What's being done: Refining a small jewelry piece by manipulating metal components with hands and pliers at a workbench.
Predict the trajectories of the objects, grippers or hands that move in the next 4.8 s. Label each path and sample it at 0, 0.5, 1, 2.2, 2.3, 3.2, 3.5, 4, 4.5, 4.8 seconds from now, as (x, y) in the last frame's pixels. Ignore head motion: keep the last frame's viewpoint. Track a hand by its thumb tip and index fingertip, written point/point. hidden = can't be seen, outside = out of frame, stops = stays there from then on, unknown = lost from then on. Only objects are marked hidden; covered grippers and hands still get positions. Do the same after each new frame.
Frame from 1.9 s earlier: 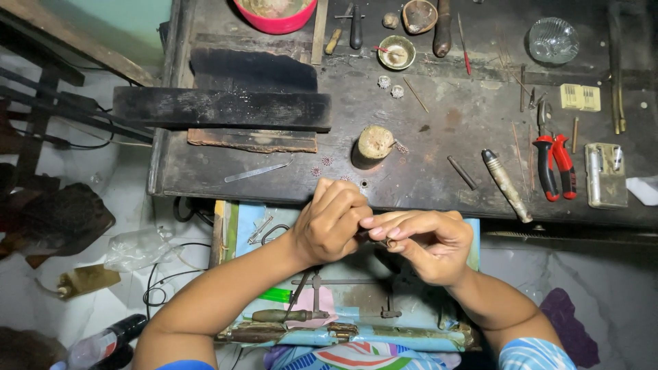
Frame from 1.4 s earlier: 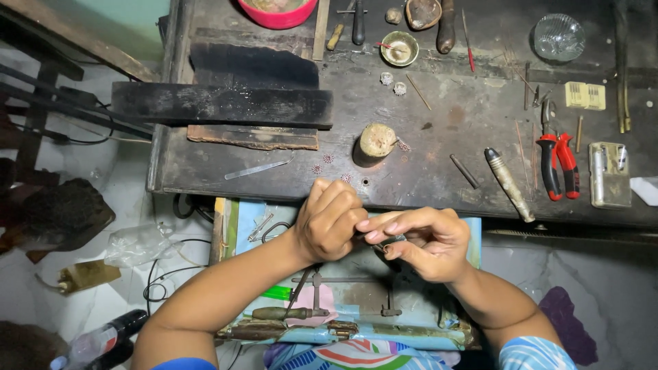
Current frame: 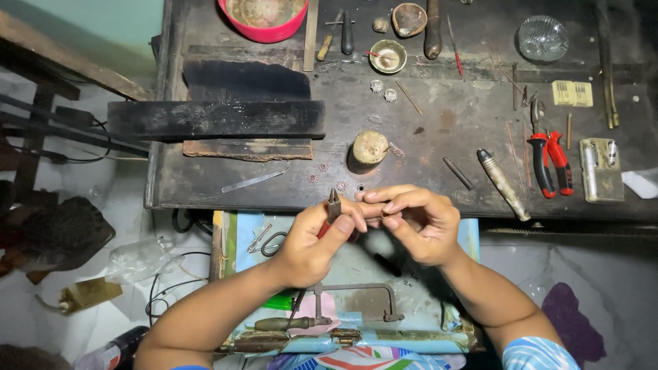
small red-handled pliers: (335, 213) (330, 205) (336, 211) (370, 237) stops
small metal jewelry piece: (386, 214) (373, 210) (376, 211) (397, 224) (396, 224) (395, 235) stops
left hand: (351, 217)/(365, 228) (344, 202)/(363, 216) (348, 211)/(366, 225) (387, 239)/(390, 248) (386, 238)/(387, 249) (378, 240)/(371, 251) stops
right hand: (385, 218)/(387, 211) (378, 210)/(381, 191) (377, 212)/(376, 201) (399, 228)/(404, 221) (399, 228)/(403, 221) (394, 239)/(399, 233) (393, 238)/(399, 233) (391, 243)/(397, 230) (392, 240)/(399, 232) (388, 239)/(397, 227)

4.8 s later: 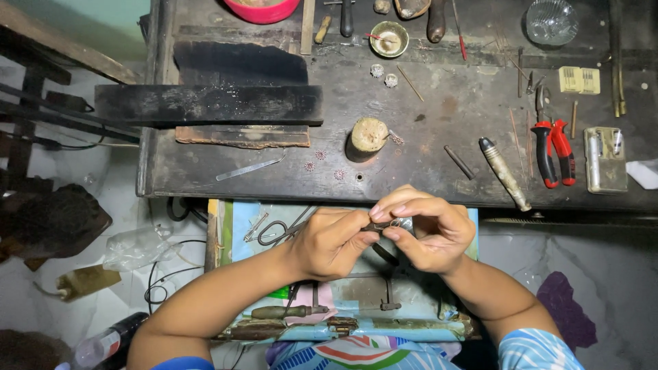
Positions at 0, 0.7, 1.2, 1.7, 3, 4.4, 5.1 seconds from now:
small red-handled pliers: (369, 228) (369, 229) (368, 227) (366, 227) (351, 250) (351, 250) (378, 256)
small metal jewelry piece: (393, 223) (390, 224) (392, 222) (389, 222) (371, 201) (378, 191) (399, 194)
left hand: (373, 227)/(368, 236) (375, 229)/(366, 244) (373, 229)/(366, 243) (370, 227)/(362, 241) (343, 184)/(339, 176) (360, 226)/(358, 217) (371, 265)/(393, 260)
right hand: (386, 228)/(395, 217) (392, 227)/(394, 222) (394, 227)/(395, 221) (390, 227)/(393, 219) (374, 203)/(377, 187) (379, 192)/(387, 183) (397, 197)/(403, 190)

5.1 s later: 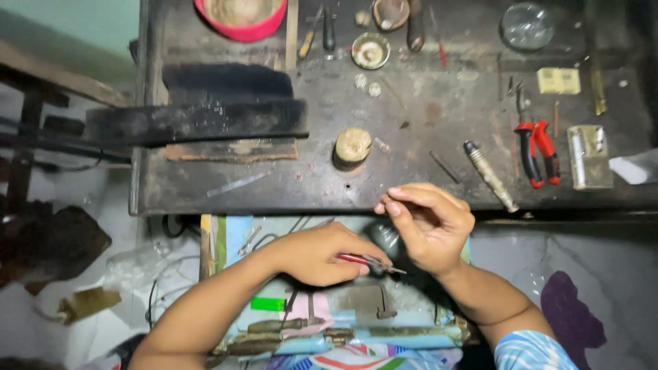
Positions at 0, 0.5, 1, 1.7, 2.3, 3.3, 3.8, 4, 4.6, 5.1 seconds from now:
small red-handled pliers: (368, 262) (357, 233) (353, 235) (355, 238) (357, 240) (359, 267) (344, 261) stops
small metal jewelry piece: (386, 200) (389, 204) (382, 209) (384, 224) (385, 228) (386, 186) (371, 188) (369, 188) (367, 185) (370, 179)
round copper filigree piece: (329, 191) (329, 191) (329, 191) (329, 191) (329, 191) (329, 191) (337, 189) (340, 188) (349, 186) (346, 187)
left hand: (364, 271)/(385, 266) (364, 237)/(379, 231) (365, 239)/(378, 233) (365, 238)/(376, 246) (366, 240)/(375, 248) (353, 274)/(358, 257) (344, 197)/(335, 185) (340, 192)/(331, 183) (351, 193)/(350, 178) (354, 195)/(354, 171)
right hand: (384, 203)/(389, 196) (398, 207)/(402, 202) (385, 213)/(391, 209) (385, 228)/(393, 223) (383, 231)/(391, 228) (389, 190)/(393, 182) (376, 195)/(382, 180) (376, 194)/(380, 178) (375, 192)/(372, 180) (377, 179)/(377, 170)

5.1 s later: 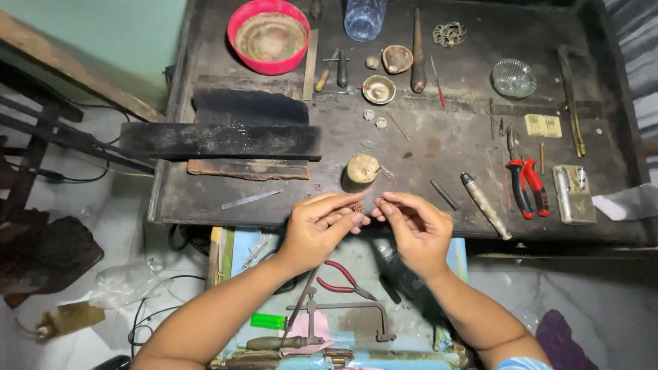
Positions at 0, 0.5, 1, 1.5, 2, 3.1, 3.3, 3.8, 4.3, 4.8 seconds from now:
small metal jewelry piece: (378, 202) (369, 213) (368, 212) (370, 215) (368, 216) (368, 216) (369, 216) (367, 212) stops
left hand: (362, 216)/(363, 194) (362, 220)/(361, 204) (365, 221)/(362, 212) (366, 222)/(364, 218) (362, 223)/(364, 217) (359, 220)/(363, 211) (361, 221)/(365, 211) (360, 216)/(362, 206) stops
right hand: (384, 202)/(385, 194) (373, 213)/(373, 211) (370, 215)/(371, 203) (370, 220)/(374, 204) (367, 220)/(372, 215) (369, 221)/(372, 214) (369, 221)/(374, 217) (367, 216)/(369, 211) stops

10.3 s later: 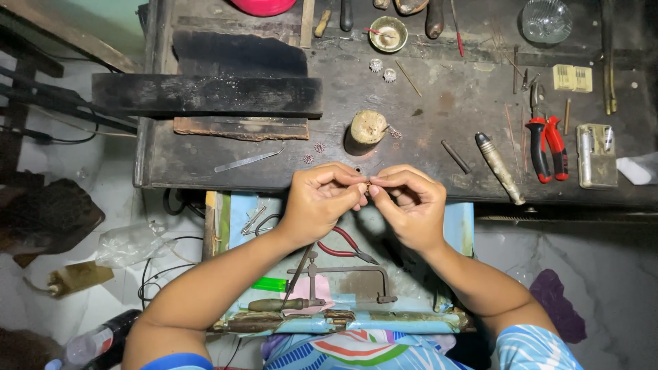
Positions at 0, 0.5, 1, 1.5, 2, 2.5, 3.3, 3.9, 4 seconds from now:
small metal jewelry piece: (370, 184) (367, 182) (370, 187) (373, 186) (368, 182) (369, 167) (400, 164) (425, 152) (423, 146)
round copper filigree piece: (366, 184) (363, 182) (367, 186) (369, 185) (364, 179) (356, 173) stops
dark metal scissors: (269, 222) (269, 222) (269, 222) (269, 222) (269, 222) (269, 222) (301, 227) (357, 246) (378, 240)
left hand: (362, 191)/(364, 182) (357, 186)/(362, 175) (362, 195)/(365, 183) (366, 191)/(371, 180) (362, 183)/(365, 169) (348, 174)/(355, 171) (282, 245)/(279, 228) (323, 249)/(326, 237) (353, 248)/(349, 230)
right hand: (371, 187)/(375, 184) (368, 189)/(370, 177) (372, 189)/(376, 186) (376, 187)/(380, 186) (369, 181)/(368, 178) (379, 164)/(376, 160) (406, 171)/(405, 159) (433, 156)/(436, 153) (434, 149)/(434, 145)

